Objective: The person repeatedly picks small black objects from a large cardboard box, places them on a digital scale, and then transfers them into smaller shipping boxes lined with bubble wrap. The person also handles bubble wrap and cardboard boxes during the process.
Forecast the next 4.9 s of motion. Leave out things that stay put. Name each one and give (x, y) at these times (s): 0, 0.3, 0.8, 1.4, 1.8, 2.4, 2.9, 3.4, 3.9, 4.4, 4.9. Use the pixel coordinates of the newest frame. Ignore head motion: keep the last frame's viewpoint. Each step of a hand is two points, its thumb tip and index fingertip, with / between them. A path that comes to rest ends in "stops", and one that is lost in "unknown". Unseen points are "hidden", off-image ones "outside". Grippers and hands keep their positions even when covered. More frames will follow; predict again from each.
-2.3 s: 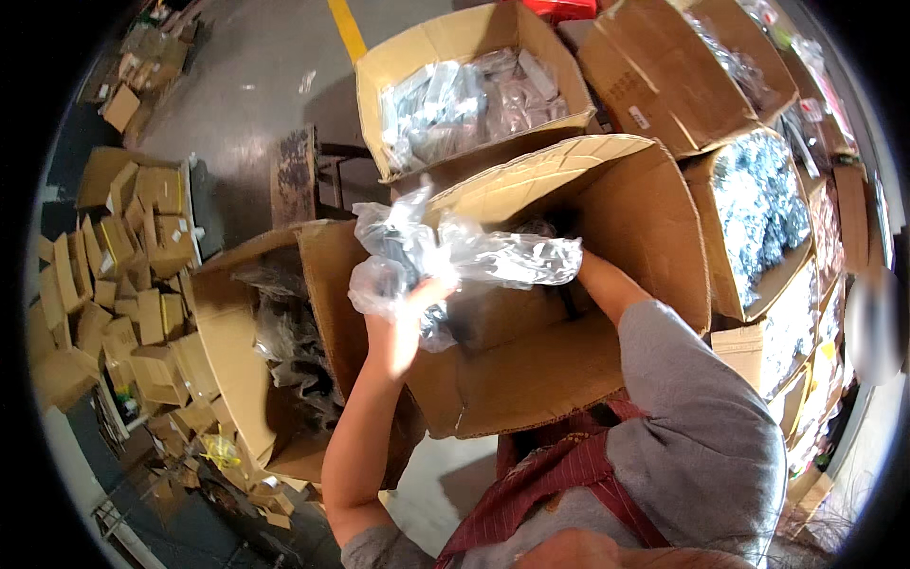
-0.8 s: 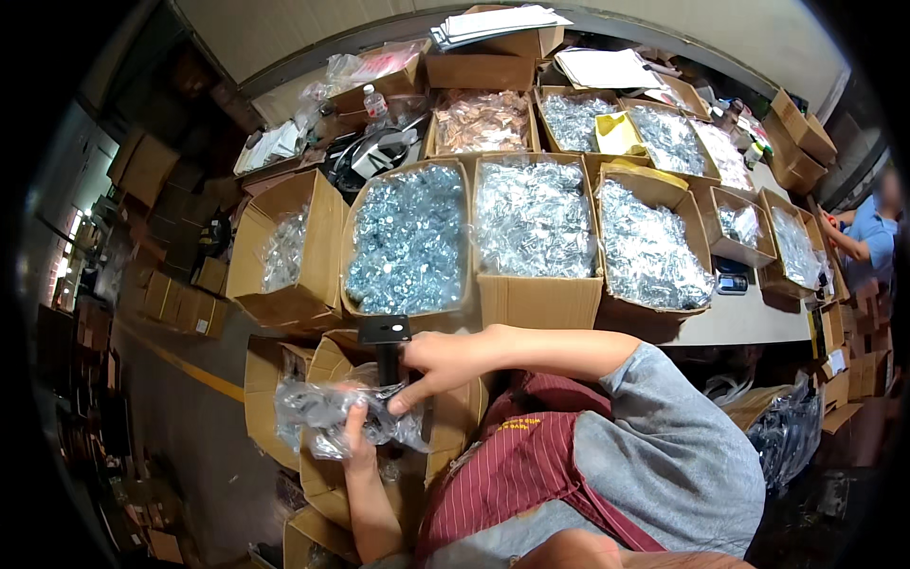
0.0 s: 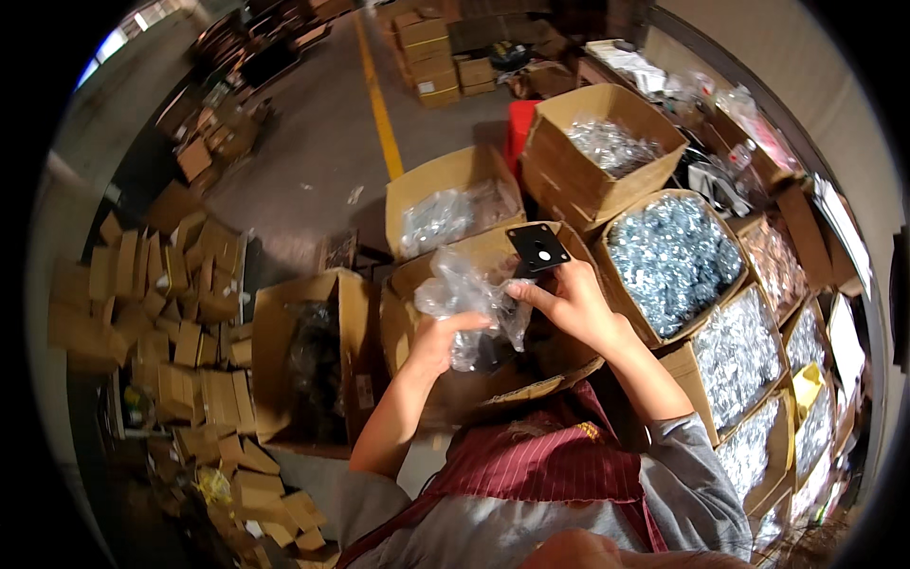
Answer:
black metal legs with clear plastic wrap: (473, 302) (415, 313) (379, 347) (388, 346) (402, 354) (553, 389) (666, 541) outside (720, 560) (766, 547) (772, 483)
black metal leg with plate: hidden hidden (528, 366) (539, 346) (539, 363) (634, 328) (700, 564) outside hidden hidden hidden
left hand: (483, 315)/(481, 281) (429, 316)/(432, 290) (374, 353)/(377, 331) (362, 348)/(371, 326) (395, 350)/(414, 334) (541, 413)/(576, 374) (650, 541)/(671, 544) outside (730, 567)/(738, 564) (767, 534)/(772, 530) (791, 460)/(787, 464)
right hand: (515, 289)/(520, 268) (449, 267)/(433, 262) (523, 360)/(532, 352) (547, 357)/(549, 359) (555, 364)/(557, 360) (615, 378)/(611, 361) outside/(700, 563) outside/(711, 568) outside/(711, 568) (764, 567)/(763, 568) outside

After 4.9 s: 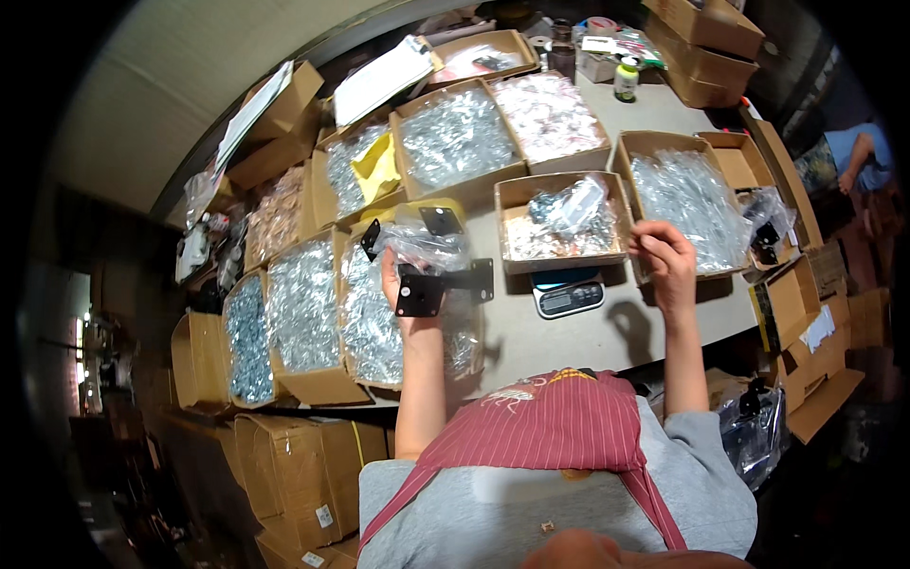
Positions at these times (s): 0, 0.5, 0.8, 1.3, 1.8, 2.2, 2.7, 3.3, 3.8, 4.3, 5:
black metal legs with clear plastic wrap: (429, 262) (374, 305) (381, 304) (332, 339) (373, 303) (406, 265) (537, 112) (728, 107) (743, 161) (735, 146) (735, 146)
small cardboard tray box: (560, 220) (560, 220) (560, 220) (560, 220) (563, 217) (698, 142) (769, 130) (808, 165) (819, 267) (601, 194) (556, 240)
left hand: (387, 245)/(403, 241) (338, 305)/(350, 282) (339, 325)/(355, 305) (311, 344)/(303, 328) (336, 296)/(346, 284) (360, 248)/(380, 236) (501, 91)/(503, 99) (733, 105)/(731, 108) (730, 170)/(724, 133) (477, 136)/(471, 133) (288, 245)/(283, 242)
right hand: (648, 238)/(639, 231) (649, 282)/(644, 279) (600, 287)/(594, 287) (620, 297)/(626, 287) (616, 248)/(608, 244) (768, 199)/(746, 187) (765, 168)/(795, 151) (803, 203)/(837, 195) (828, 308)/(836, 319) (713, 239)/(691, 227) (656, 246)/(627, 253)

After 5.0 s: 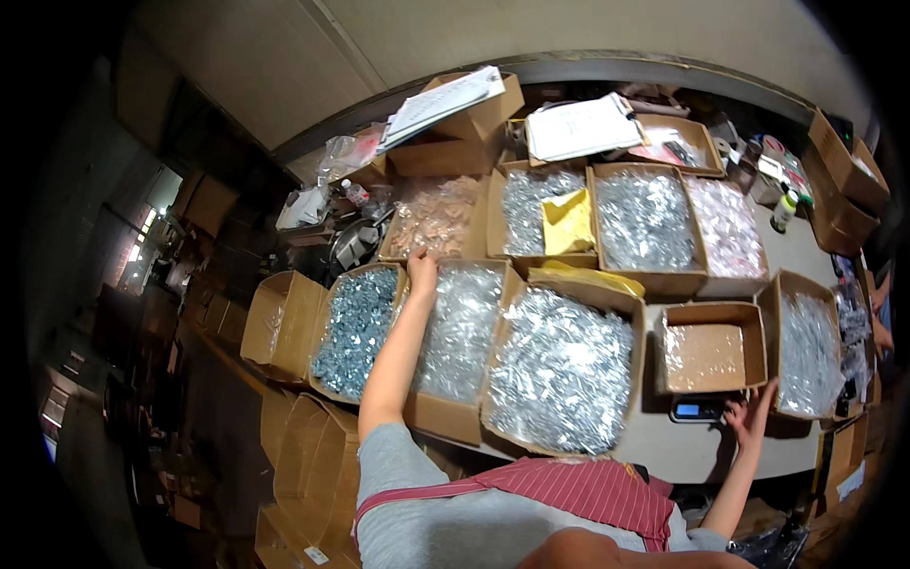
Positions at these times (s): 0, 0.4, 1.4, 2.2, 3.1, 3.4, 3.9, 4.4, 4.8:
packet of wooden dowels: hidden (421, 229) hidden hidden (695, 359) stops
small clear packet of screws: hidden hidden (524, 183) (640, 193) (744, 359) (744, 359) (744, 359) hidden hidden
clear packet of long metal parts: hidden hidden hidden hidden hidden hidden (762, 300) (716, 355) hidden
left hand: (438, 252)/(430, 246) (449, 226)/(436, 207) (529, 185)/(533, 195) (640, 190)/(635, 194) (723, 238)/(720, 246) (777, 290)/(781, 278) (787, 283)/(787, 288) (587, 301)/(581, 295) (553, 299)/(551, 292)
right hand: (776, 381)/(747, 377) (743, 450)/(744, 445) (732, 455)/(737, 451) (721, 439)/(723, 434) (772, 451)/(773, 444) (769, 450)/(770, 445) (770, 449)/(772, 441) (778, 443)/(780, 436) (779, 444)/(783, 438)

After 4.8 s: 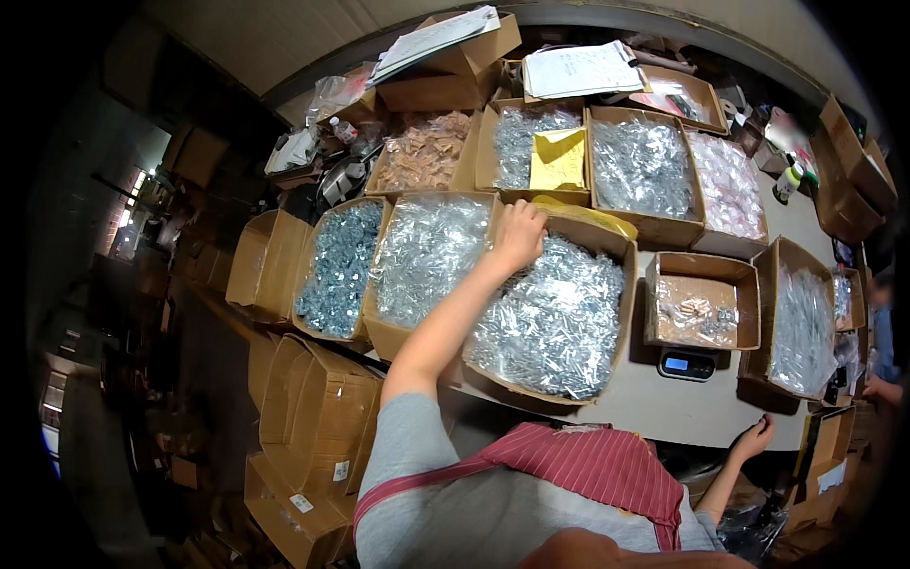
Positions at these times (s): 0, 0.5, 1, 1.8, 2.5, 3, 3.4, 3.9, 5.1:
packet of bluish metal fittings: hidden hidden hidden (357, 265) (550, 258) (717, 303) stops
clear bag of small hardware: hidden hidden hidden hidden hidden hidden hidden (291, 266) (322, 188)
left hand: (542, 234)/(541, 227) (509, 227)/(506, 223) (461, 244)/(445, 222) (375, 271)/(369, 268) (547, 259)/(550, 259) (625, 299)/(635, 290) (340, 259)/(345, 252) (290, 278)/(291, 267) (299, 213)/(303, 211)
right hand: (764, 419)/(768, 414) (745, 418)/(754, 411) (750, 419)/(758, 415) (752, 418)/(761, 415) (736, 418)/(745, 411) (736, 417)/(746, 411) (746, 415)/(753, 409) (689, 408)/(703, 407) (651, 402)/(665, 393)

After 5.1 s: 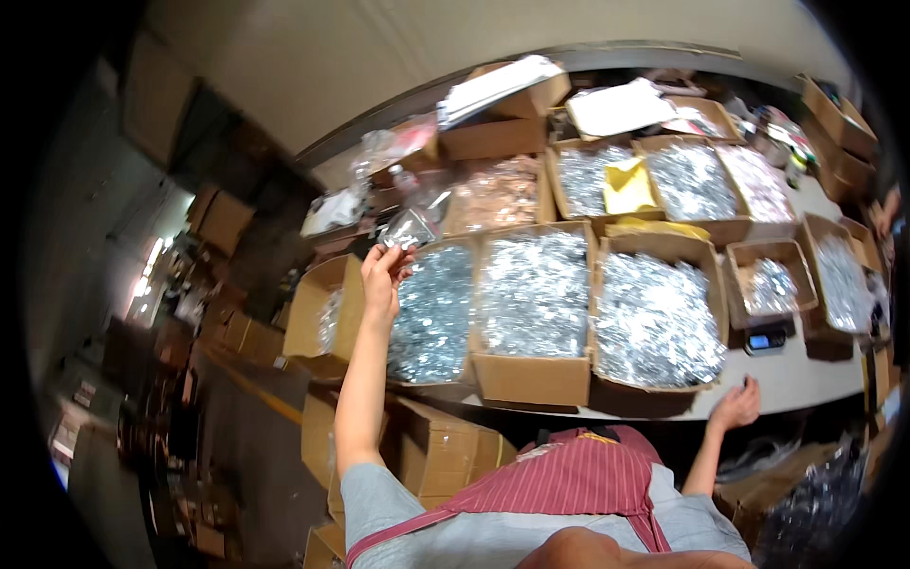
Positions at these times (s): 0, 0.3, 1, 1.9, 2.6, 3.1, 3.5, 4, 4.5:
clear bag of small hardware: (412, 225) (593, 245) (771, 283) hidden hidden hidden hidden hidden hidden
packet of white plastic parts: hidden hidden hidden (348, 430) (340, 413) (369, 395) (639, 337) hidden hidden
left hand: (396, 247)/(398, 245) (600, 260)/(597, 253) (559, 365)/(569, 358) (357, 431)/(359, 435) (341, 422)/(341, 424) (361, 398)/(362, 383) (414, 457)/(419, 458) (431, 472)/(424, 469) (465, 458)/(465, 463)
right hand: (740, 389)/(750, 375) (730, 388)/(741, 374) (728, 391)/(740, 373) (445, 363)/(445, 356) (449, 360)/(450, 352) (366, 405)/(379, 385) (643, 319)/(645, 314) (609, 330)/(608, 306) (601, 331)/(595, 312)

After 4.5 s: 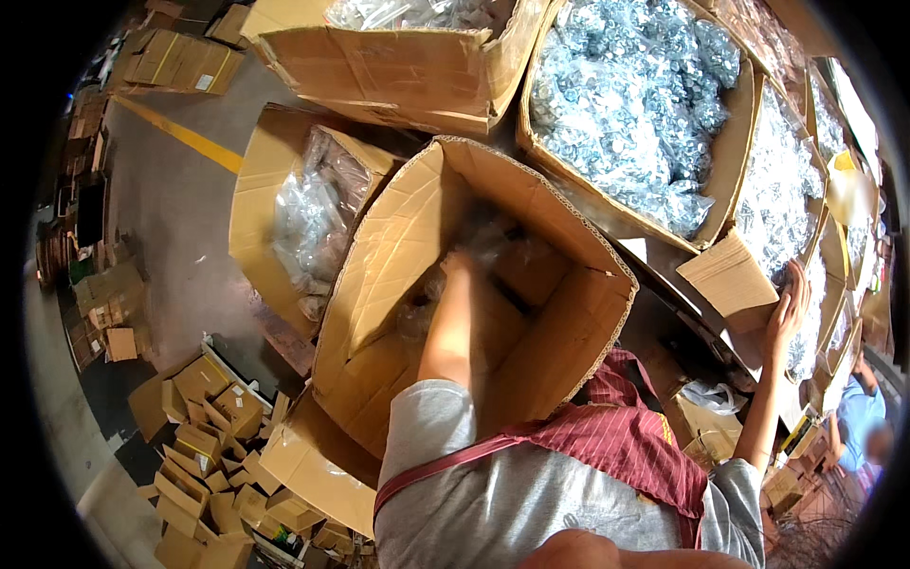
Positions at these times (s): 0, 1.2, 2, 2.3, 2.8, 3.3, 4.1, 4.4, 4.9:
bunch of black metal legs: hidden (517, 302) (501, 302) (504, 253) (526, 280) (547, 301) (374, 465) (378, 475) (371, 476)
left hand: (470, 253)/(463, 257) (513, 315)/(506, 305) (497, 330)/(500, 320) (507, 271)/(513, 258) (530, 281)/(534, 279) (556, 310)/(563, 307) (399, 459)/(377, 441) (406, 472)/(386, 452) (393, 484)/(376, 457)
right hand: (791, 290)/(793, 264) (790, 291)/(792, 265) (789, 291)/(792, 265) (789, 292)/(794, 265) (789, 296)/(793, 269) (789, 287)/(800, 259) (632, 327)/(601, 309) (511, 360)/(498, 355) (551, 286)/(549, 278)

